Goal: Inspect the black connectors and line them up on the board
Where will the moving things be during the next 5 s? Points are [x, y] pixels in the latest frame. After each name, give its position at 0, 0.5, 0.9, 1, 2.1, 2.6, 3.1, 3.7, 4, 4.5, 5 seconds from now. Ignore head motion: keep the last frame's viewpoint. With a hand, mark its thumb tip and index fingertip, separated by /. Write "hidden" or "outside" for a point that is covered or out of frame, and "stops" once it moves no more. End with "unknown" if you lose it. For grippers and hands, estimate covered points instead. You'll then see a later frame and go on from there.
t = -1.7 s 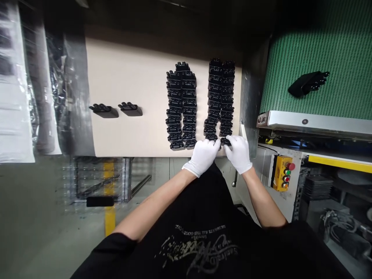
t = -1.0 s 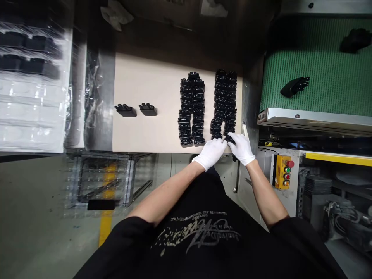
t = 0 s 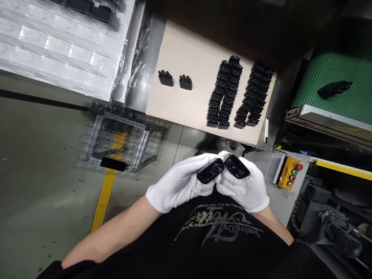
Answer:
black connector: [210, 171] [186, 185] [188, 180] [186, 179] [227, 148] [238, 142] [239, 136] [243, 132] stops
black connector: [237, 167] [218, 182] [216, 178] [215, 177] [252, 150] [265, 144] [260, 136] [251, 134] stops
black connector: [334, 90] [334, 90] [334, 90] [334, 90] [334, 90] [334, 90] [334, 90] [334, 90] [334, 90] [320, 85] [317, 158]
black connector: outside outside outside outside outside outside outside outside outside outside [353, 69]
left hand: [211, 160]/[221, 162] [193, 172]/[199, 178] [190, 170]/[196, 176] [190, 170]/[194, 177] [232, 142]/[234, 147] [243, 132]/[243, 141] [247, 138]/[245, 132] [243, 127]/[241, 124] [241, 122]/[239, 124] [254, 114]/[251, 113] outside
right hand: [231, 157]/[222, 160] [214, 169]/[205, 178] [210, 169]/[202, 178] [210, 167]/[202, 178] [255, 142]/[242, 137] [269, 135]/[252, 133] [259, 138]/[255, 132] [255, 127]/[253, 123] [255, 123]/[253, 120] [314, 85]/[312, 86] [313, 159]/[307, 144]

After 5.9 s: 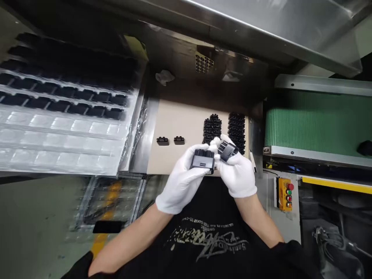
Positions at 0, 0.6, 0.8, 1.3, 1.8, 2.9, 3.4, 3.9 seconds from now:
black connector: [227, 150] [206, 157] [198, 148] [223, 142] [224, 156] [202, 183] [209, 177] [219, 184]
black connector: [203, 160] [182, 157] [187, 148] [194, 142] [201, 155] [174, 189] [183, 186] [191, 193]
left hand: [211, 166]/[207, 148] [199, 164]/[195, 142] [199, 155]/[203, 127] [203, 148]/[205, 125] [205, 152]/[205, 143] [189, 200]/[198, 183] [200, 196]/[205, 182] [206, 197]/[214, 189]
right hand: [227, 158]/[225, 137] [199, 160]/[211, 139] [201, 155]/[207, 125] [217, 149]/[221, 125] [223, 156]/[216, 147] [210, 163]/[196, 186] [220, 158]/[203, 176] [228, 172]/[212, 178]

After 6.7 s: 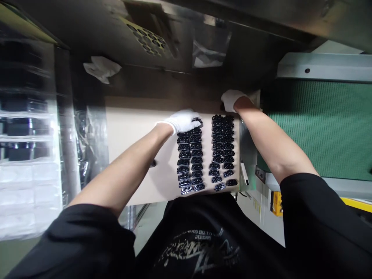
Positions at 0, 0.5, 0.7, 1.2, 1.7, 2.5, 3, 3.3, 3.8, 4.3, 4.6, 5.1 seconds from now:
black connector: [223, 107] [225, 114] [226, 114] [227, 114] stops
black connector: [217, 179] [217, 179] [217, 179] [217, 179] hidden hidden hidden [213, 240] outside outside outside outside
black connector: [228, 173] [228, 173] [228, 173] [228, 173] [228, 173] [229, 172] [245, 187] [252, 238] outside outside outside outside
left hand: [200, 124]/[200, 118] [216, 121]/[220, 117] [216, 120]/[219, 117] [218, 141]/[221, 135] [214, 185]/[215, 182] [218, 180]/[219, 176] [217, 183]/[219, 180] [213, 240]/[219, 223] outside outside outside outside
right hand: [224, 109]/[225, 103] [222, 115]/[226, 112] unknown

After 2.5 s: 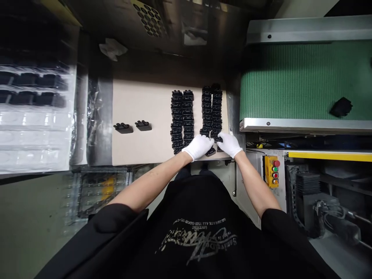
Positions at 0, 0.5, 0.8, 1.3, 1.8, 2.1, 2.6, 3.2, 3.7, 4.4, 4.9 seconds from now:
black connector: hidden hidden [194, 153] [141, 198] [142, 191] [149, 192] [148, 197] [181, 150] hidden hidden [206, 144]
black connector: [219, 139] [230, 140] [230, 159] [180, 187] [177, 186] [182, 186] [181, 190] [220, 142] [221, 143] [217, 145] [217, 142]
left hand: [208, 143]/[210, 142] [207, 145]/[209, 145] [193, 149]/[200, 144] [139, 186]/[160, 175] [144, 185]/[162, 169] [148, 193]/[164, 170] [146, 197]/[164, 174] [185, 153]/[187, 141] [207, 143]/[208, 143] [206, 148]/[211, 139] [199, 139]/[202, 137]
right hand: [219, 142]/[218, 138] [229, 140]/[231, 136] [226, 156]/[215, 149] [179, 177]/[163, 173] [180, 178]/[170, 172] [183, 179]/[175, 171] [181, 182]/[174, 174] [217, 145]/[218, 135] [225, 143]/[219, 138] [219, 150]/[213, 138] [218, 137]/[217, 134]

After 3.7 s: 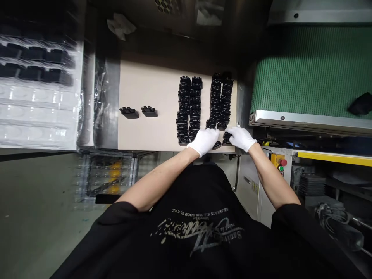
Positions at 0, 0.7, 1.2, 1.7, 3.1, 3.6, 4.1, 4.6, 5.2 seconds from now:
black connector: [210, 126] hidden hidden hidden [204, 109] [139, 160] [111, 167] [99, 164] [47, 163]
black connector: [222, 126] hidden hidden [220, 124] [220, 123] [195, 148] [160, 162] [145, 164] [114, 160]
left hand: [213, 135]/[214, 136] [212, 141]/[217, 132] [205, 130]/[208, 129] [210, 124]/[212, 127] [202, 111]/[205, 104] [134, 176]/[148, 145] [97, 175]/[119, 157] [86, 163]/[110, 158] [13, 159]/[78, 156]
right hand: [232, 137]/[225, 132] [224, 143]/[219, 131] [224, 130]/[224, 127] [223, 126]/[223, 124] [222, 126]/[220, 121] [184, 160]/[187, 134] [143, 177]/[149, 149] [145, 169]/[134, 157] [86, 174]/[105, 149]

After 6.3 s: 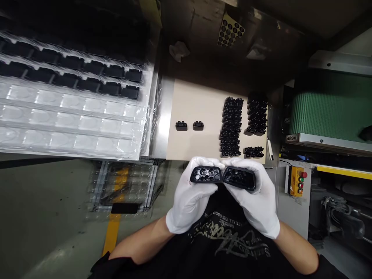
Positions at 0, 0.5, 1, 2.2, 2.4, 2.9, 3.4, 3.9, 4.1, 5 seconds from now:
black connector: [206, 175] [201, 168] [203, 167] [261, 168] [266, 168] [260, 137] [253, 141] [249, 143] stops
black connector: [239, 178] [233, 166] [234, 164] [292, 165] [296, 165] [290, 141] [258, 143] stops
black connector: [251, 129] [251, 129] [251, 129] [251, 129] [251, 129] [251, 129] [251, 129] [251, 129] [252, 129] [260, 129]
black connector: [260, 130] [260, 130] [260, 130] [260, 130] [260, 130] [260, 130] [260, 130] [260, 130] [258, 133] [284, 139]
left hand: [221, 186]/[214, 168] [218, 175]/[206, 164] [219, 175]/[209, 162] [267, 177]/[258, 161] [271, 177]/[263, 161] [264, 142]/[264, 136] [247, 141]/[244, 141] [251, 132]/[250, 131] [251, 132]/[249, 133] [266, 134]/[262, 122]
right hand: [223, 181]/[233, 165] [219, 172]/[228, 158] [223, 171]/[229, 155] [268, 169]/[276, 157] [274, 168]/[278, 157] [279, 143]/[278, 137] [262, 146]/[257, 144] [265, 137]/[260, 133] [260, 136]/[259, 134] [282, 140]/[278, 133]

